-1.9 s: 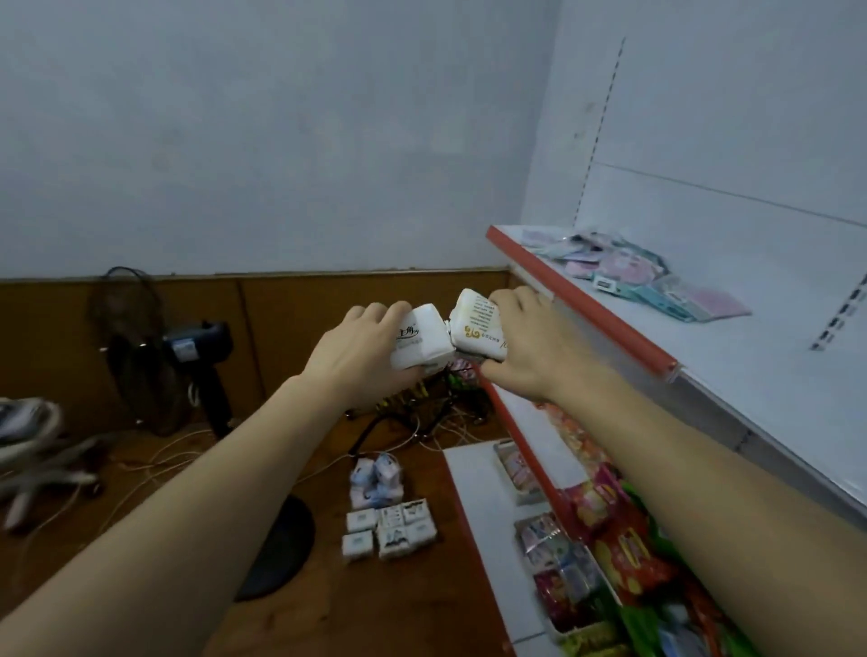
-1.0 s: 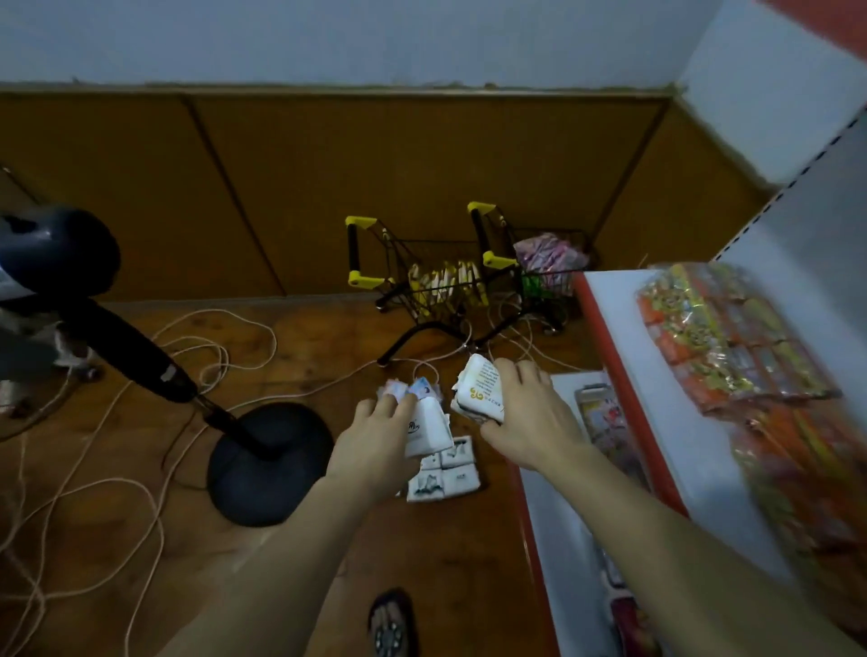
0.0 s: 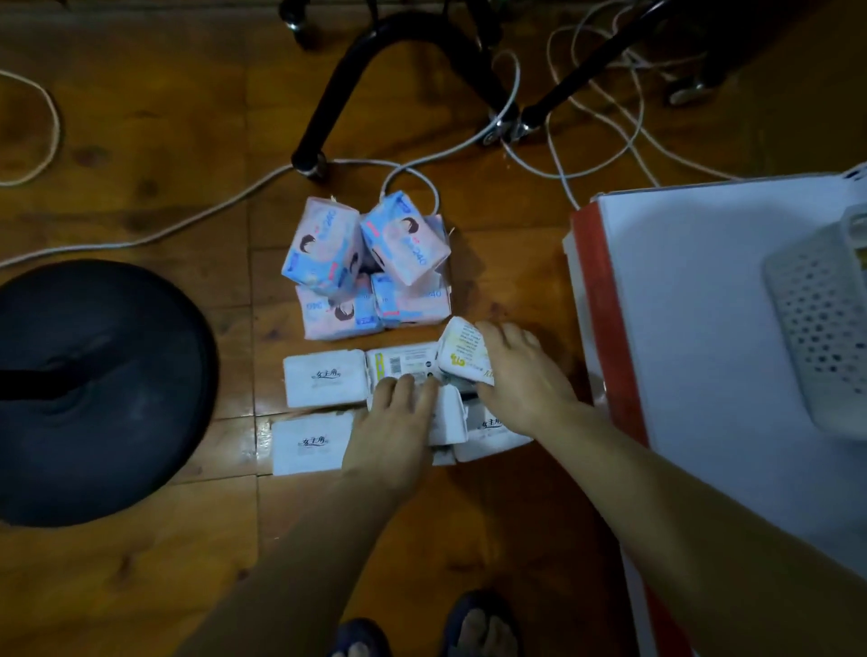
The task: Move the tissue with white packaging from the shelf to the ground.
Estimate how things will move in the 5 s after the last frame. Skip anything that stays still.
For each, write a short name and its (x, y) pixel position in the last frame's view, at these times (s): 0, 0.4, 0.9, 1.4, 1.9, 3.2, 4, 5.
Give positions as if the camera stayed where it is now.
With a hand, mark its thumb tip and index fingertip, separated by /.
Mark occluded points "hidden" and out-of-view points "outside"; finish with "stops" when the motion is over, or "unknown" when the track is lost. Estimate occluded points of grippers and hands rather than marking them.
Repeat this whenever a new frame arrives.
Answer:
white tissue pack: (436, 413) (436, 406) (488, 512) (488, 512) hidden hidden hidden hidden
white tissue pack: (466, 352) (472, 351) (546, 364) (546, 364) hidden hidden hidden hidden
left hand: (424, 435)/(428, 369) (440, 437)/(428, 357) (529, 297)/(436, 70) unknown
right hand: (481, 379)/(479, 319) (478, 376)/(489, 307) (688, 167)/outside unknown

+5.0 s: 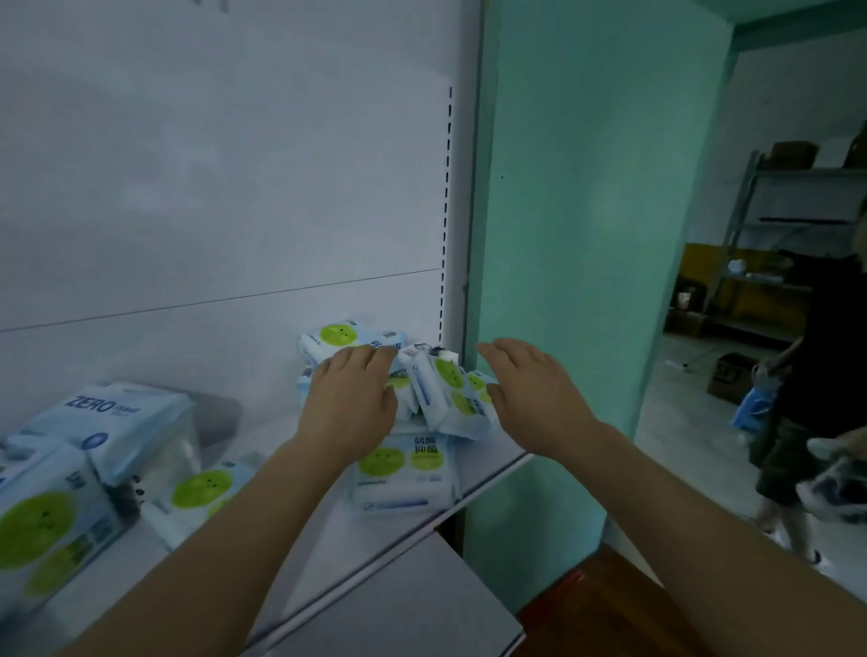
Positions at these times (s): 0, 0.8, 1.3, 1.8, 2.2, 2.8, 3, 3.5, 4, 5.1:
white tissue pack with cat print: (433, 352) (414, 360) (417, 295) (291, 335) (255, 371) (280, 374) (276, 358) (295, 309) (63, 404) hidden
white tissue pack: (165, 467) (165, 467) (165, 467) (165, 467) (165, 467) (175, 446) (198, 404) (208, 353) outside hidden
green and blue tissue pack with ZERO label: (108, 423) (108, 423) (108, 423) (108, 423) (127, 383) (72, 367) (30, 373) (125, 539) (125, 539) hidden
green and blue tissue pack: (349, 340) (345, 350) (352, 363) (352, 363) (352, 363) (352, 363) (352, 363) (352, 363) (352, 363) hidden
left hand: (385, 394)/(386, 360) (387, 378)/(369, 357) (374, 388)/(346, 360) (222, 428)/(200, 426) (130, 482)/(152, 403) (159, 476)/(181, 393) (213, 420)/(180, 360) (243, 357)/(163, 312) outside unknown
right hand: (494, 384)/(481, 345) (423, 375)/(402, 347) (433, 312)/(413, 259) (321, 349)/(287, 283) (279, 380)/(242, 317) (304, 398)/(281, 333) (286, 385)/(277, 307) (306, 349)/(306, 268) (111, 458)/(30, 325) unknown

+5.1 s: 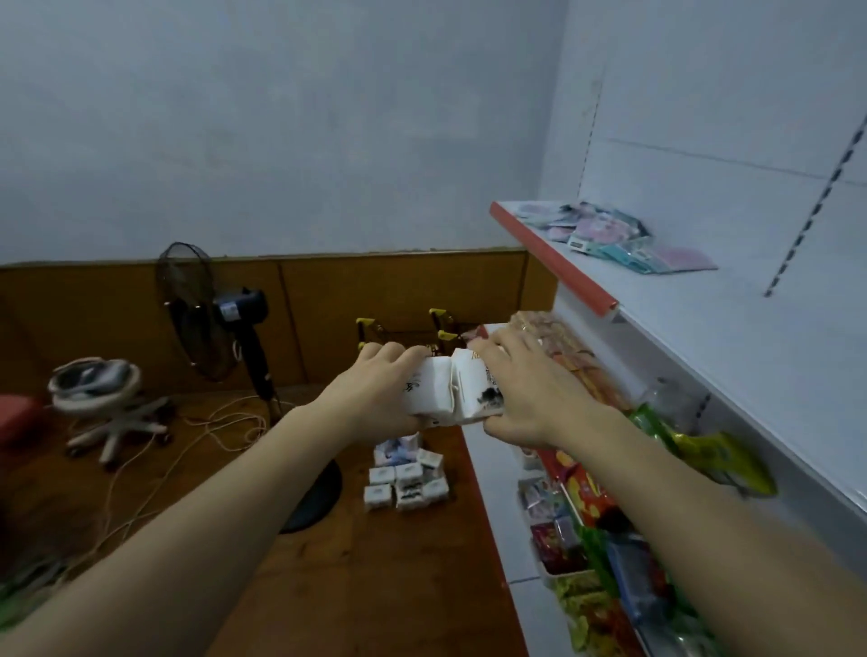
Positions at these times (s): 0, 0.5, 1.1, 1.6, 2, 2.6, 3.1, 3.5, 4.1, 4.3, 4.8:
white tissue pack with cat print: (475, 386) (418, 357) (396, 396) (419, 479) (425, 490) (424, 484) stops
white tissue pack: (429, 387) (383, 353) (360, 374) (381, 451) (387, 462) (385, 457) (376, 455) stops
left hand: (435, 419)/(432, 343) (388, 374)/(378, 337) (368, 387)/(352, 377) (379, 466)/(374, 450) (385, 476)/(381, 461) (387, 477)/(381, 455) (403, 455)/(397, 449) (409, 459)/(407, 451) (411, 460)/(408, 450) (411, 467)/(408, 455) (408, 466)/(406, 452)
right hand: (480, 415)/(470, 337) (422, 367)/(413, 323) (397, 399)/(393, 373) (430, 480)/(415, 463) (431, 483)/(422, 478) (424, 495)/(423, 474) (429, 457)/(433, 443) (430, 455)/(428, 434) (434, 453)/(434, 437) (435, 466)/(433, 448) (431, 464)/(429, 445)

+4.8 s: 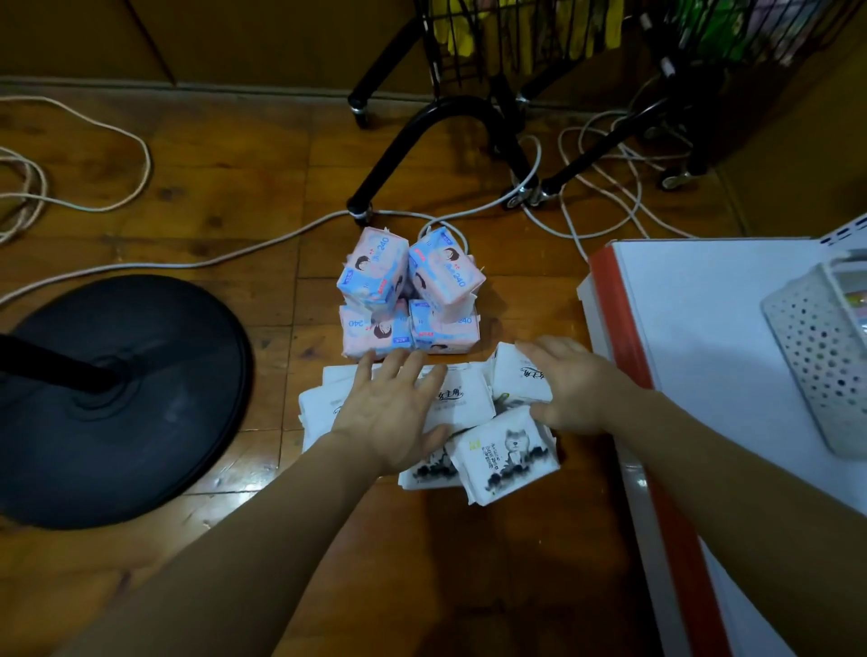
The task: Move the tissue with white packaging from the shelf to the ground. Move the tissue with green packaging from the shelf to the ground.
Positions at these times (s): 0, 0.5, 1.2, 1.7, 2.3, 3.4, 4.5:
left hand: (452, 419)/(442, 357) (451, 361)/(416, 280) unknown
right hand: (526, 404)/(518, 331) (550, 345)/(556, 258) unknown

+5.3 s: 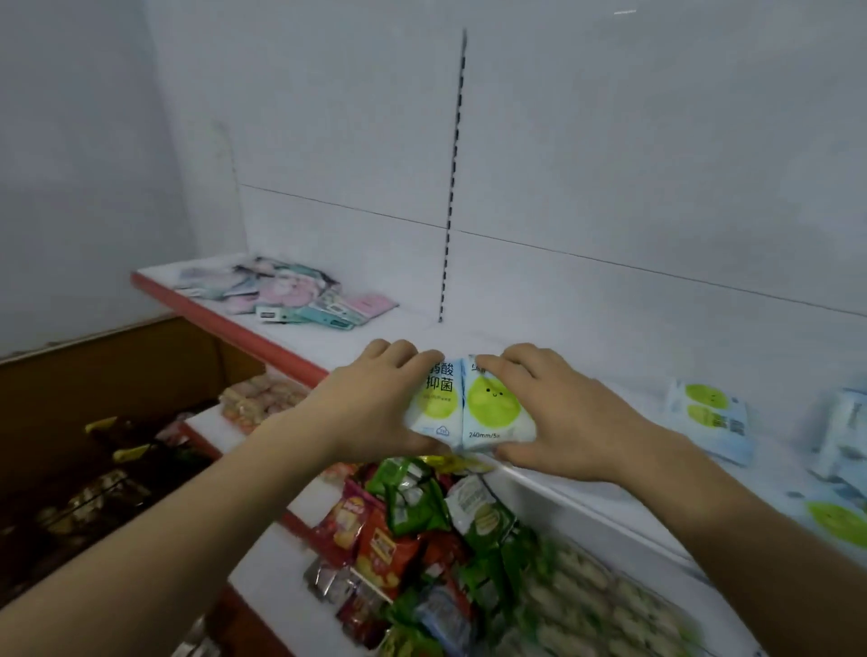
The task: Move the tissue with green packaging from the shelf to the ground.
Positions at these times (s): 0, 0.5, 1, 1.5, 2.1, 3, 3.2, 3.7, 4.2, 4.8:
green and blue tissue pack: (435, 402) (91, 531) (120, 582) outside outside outside stops
green and blue tissue pack: (493, 404) (171, 504) (162, 563) outside outside outside stops
left hand: (451, 447)/(445, 343) (118, 567)/(110, 463) (134, 607)/(110, 564) outside outside (107, 574)/(82, 561) (66, 498)/(40, 486) (69, 358)/(44, 330) (219, 300)/(218, 270) (560, 416)/(563, 366)
right hand: (491, 448)/(475, 349) (190, 536)/(156, 461) (181, 578)/(149, 548) outside/(192, 655) outside (120, 564)/(124, 540) (84, 489)/(88, 461) (83, 370)/(94, 340) (239, 322)/(270, 288) (605, 463)/(661, 418)

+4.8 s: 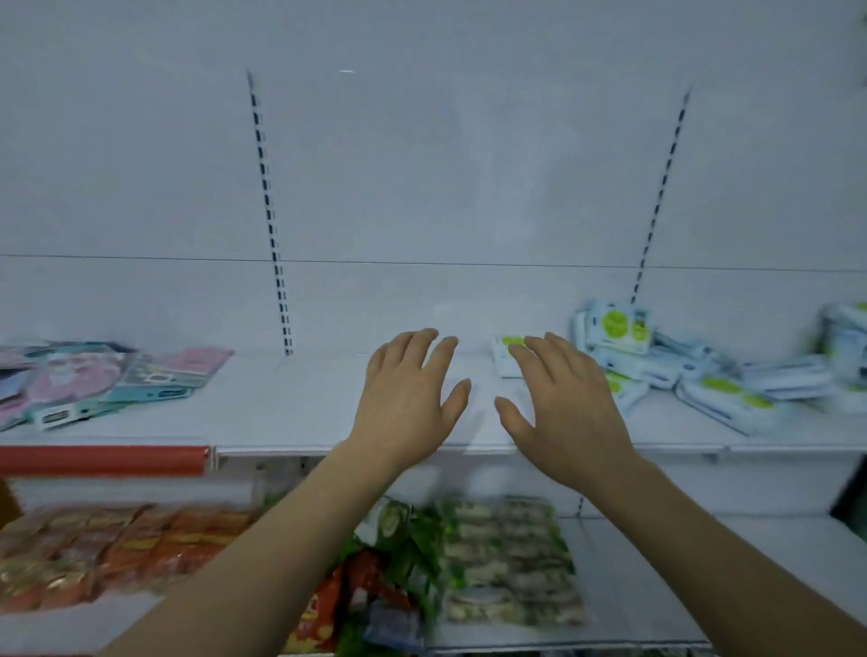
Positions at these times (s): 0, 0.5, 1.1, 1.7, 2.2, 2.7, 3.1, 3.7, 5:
green and blue tissue pack: (511, 355) (511, 355) (529, 350) (512, 394) (512, 383) (418, 391) (118, 541) outside outside
green and blue tissue pack: (623, 390) (623, 390) (581, 365) (572, 361) (579, 358) (498, 367) (204, 500) outside outside
left hand: (463, 379)/(446, 346) (535, 376)/(535, 348) (551, 355)/(515, 342) (517, 401)/(521, 366) (522, 397)/(516, 368) (450, 420)/(422, 344) (166, 587)/(97, 468) outside outside
right hand: (503, 397)/(518, 355) (650, 420)/(609, 374) (583, 400)/(589, 394) (563, 402)/(561, 369) (565, 395)/(556, 356) (485, 403)/(456, 335) (219, 540)/(152, 448) outside outside

